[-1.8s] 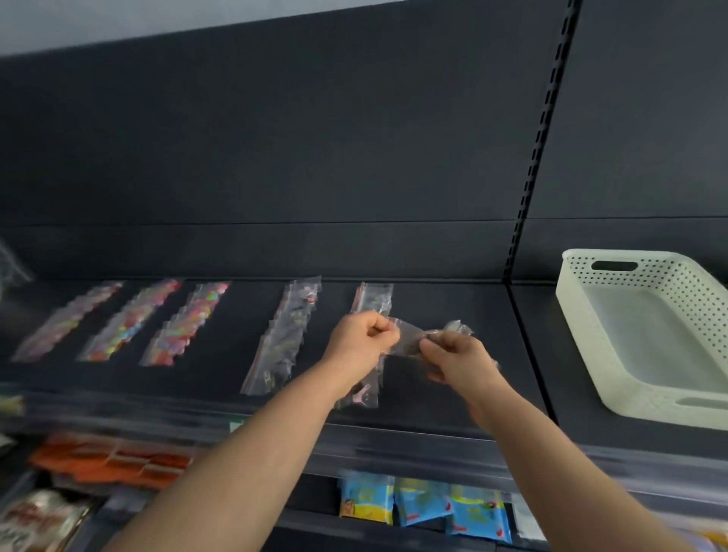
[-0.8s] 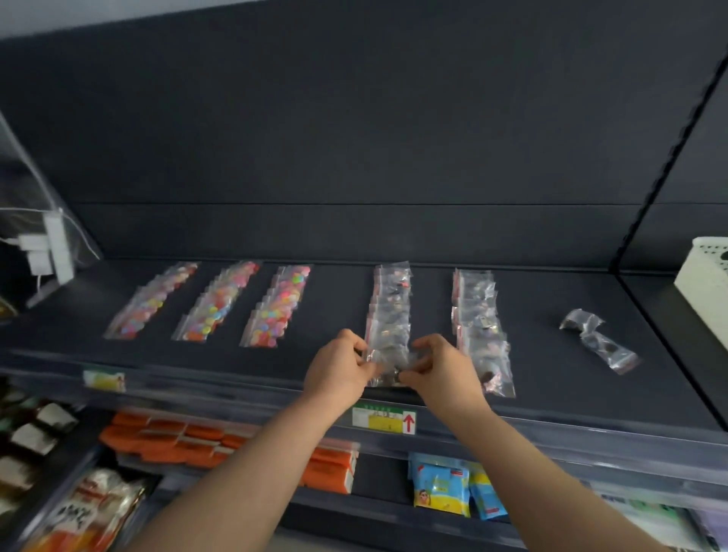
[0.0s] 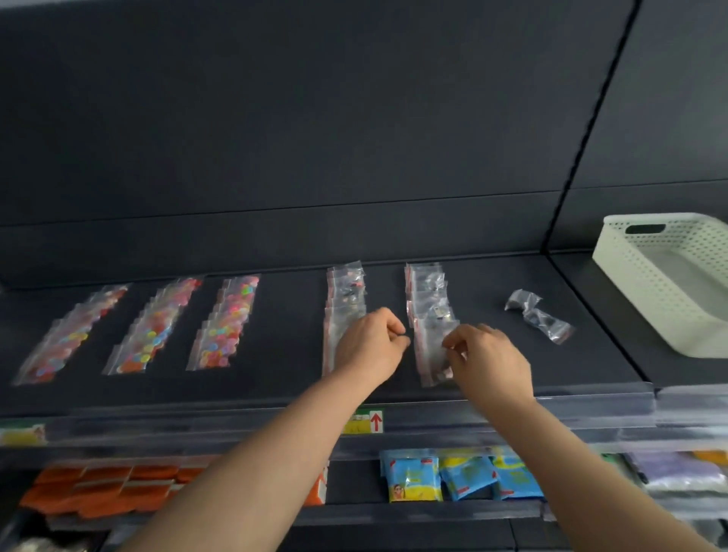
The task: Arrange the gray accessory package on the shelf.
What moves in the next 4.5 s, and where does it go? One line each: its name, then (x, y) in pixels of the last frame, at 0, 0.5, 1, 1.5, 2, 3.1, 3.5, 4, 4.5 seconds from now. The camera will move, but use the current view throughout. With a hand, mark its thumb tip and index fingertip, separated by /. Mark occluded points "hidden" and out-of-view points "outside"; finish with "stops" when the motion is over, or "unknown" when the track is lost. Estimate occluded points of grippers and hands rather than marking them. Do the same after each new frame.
small clear accessory bag: (523, 300) (526, 301) (530, 295) (537, 315) (515, 331) (448, 367) (452, 358) stops
left hand: (406, 334)/(403, 330) (515, 295)/(524, 281) (536, 294)/(542, 286) (529, 306)/(528, 308) (488, 323)/(495, 329) (422, 356)/(411, 337) (514, 332)/(509, 332) (549, 317)/(551, 307) (527, 313)/(536, 312)
right hand: (455, 342)/(445, 338) (578, 346)/(569, 337) (564, 318)/(566, 301) (558, 318)/(551, 315) (528, 342)/(528, 336) (456, 359)/(460, 353) (570, 341)/(558, 337) (594, 337)/(597, 305) (554, 318)/(556, 321)

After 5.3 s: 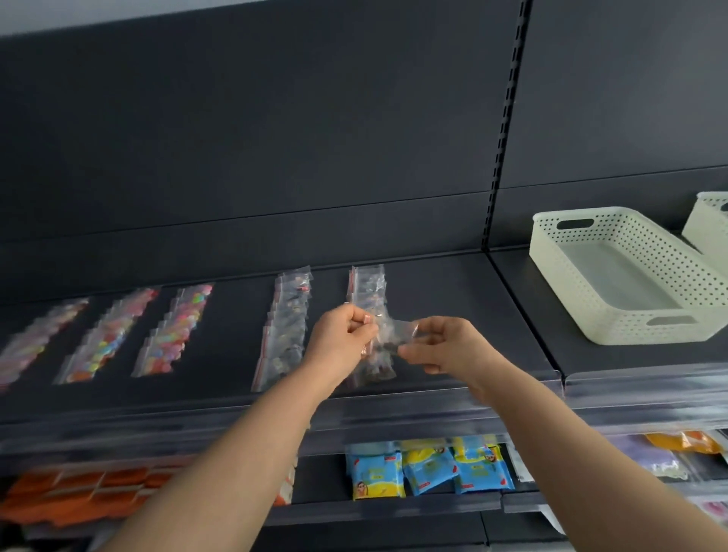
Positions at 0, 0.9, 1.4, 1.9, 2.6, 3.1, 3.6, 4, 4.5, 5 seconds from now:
small clear accessory bag: (394, 332) (366, 359) (366, 370) stops
left hand: (372, 326)/(374, 324) (352, 357)/(340, 337) (340, 330)/(337, 312) (341, 323)/(342, 298) (345, 297)/(345, 279) (344, 294)/(347, 279) (344, 288)/(345, 273) (350, 266)/(350, 256) (348, 273)/(351, 270) (352, 285)/(360, 280)
right hand: (398, 349)/(405, 335) (374, 358)/(386, 332) (382, 338)/(381, 310) (379, 333)/(380, 310) (375, 300)/(384, 278) (376, 291)/(372, 274) (369, 300)/(373, 284) (371, 270)/(378, 252) (375, 278)/(370, 271) (381, 287)/(369, 277)

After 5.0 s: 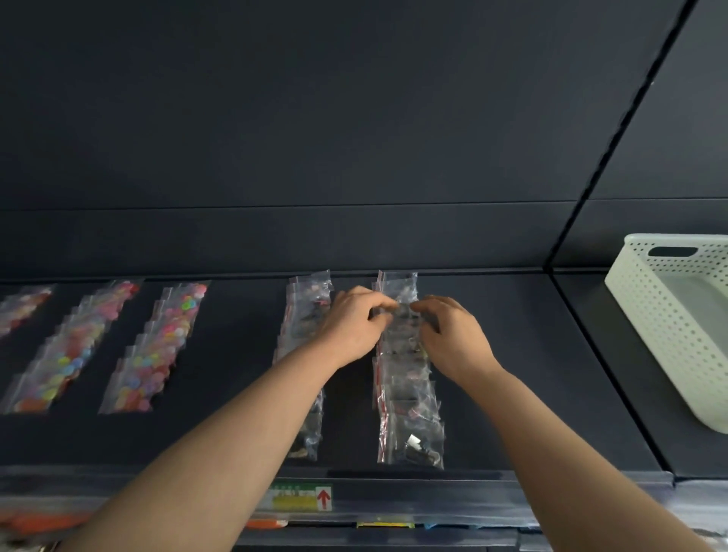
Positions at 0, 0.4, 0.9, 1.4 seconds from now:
small clear accessory bag: (412, 443) (412, 443) (409, 429) (410, 425)
left hand: (389, 311)/(399, 303) (405, 388)/(406, 342) (402, 440)/(405, 380) (391, 383)/(397, 348)
right hand: (429, 320)/(411, 302) (431, 368)/(422, 341) (414, 442)/(418, 404) (427, 392)/(427, 372)

